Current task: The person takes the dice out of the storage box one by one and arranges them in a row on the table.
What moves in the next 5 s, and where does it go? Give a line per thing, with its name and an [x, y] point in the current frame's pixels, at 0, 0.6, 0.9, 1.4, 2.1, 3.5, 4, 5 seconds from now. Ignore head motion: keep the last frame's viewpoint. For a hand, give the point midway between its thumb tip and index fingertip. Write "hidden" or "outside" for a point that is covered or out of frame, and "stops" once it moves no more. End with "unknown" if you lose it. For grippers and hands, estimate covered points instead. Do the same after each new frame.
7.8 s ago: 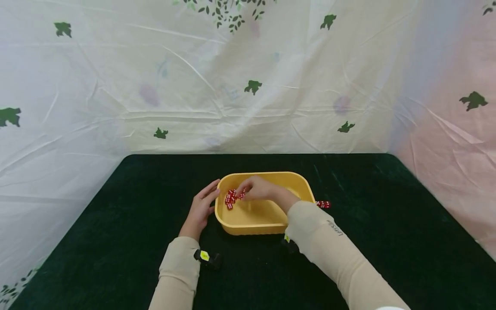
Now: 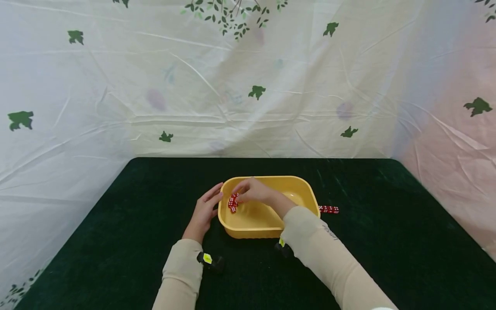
red die with white pips: [233, 210] [233, 209] [233, 209] [233, 210] [235, 205] [287, 176] [312, 173] [338, 194]
right hand: [235, 197] [232, 207] [233, 209] [233, 211] [235, 205] [287, 176] [312, 173] [339, 192]

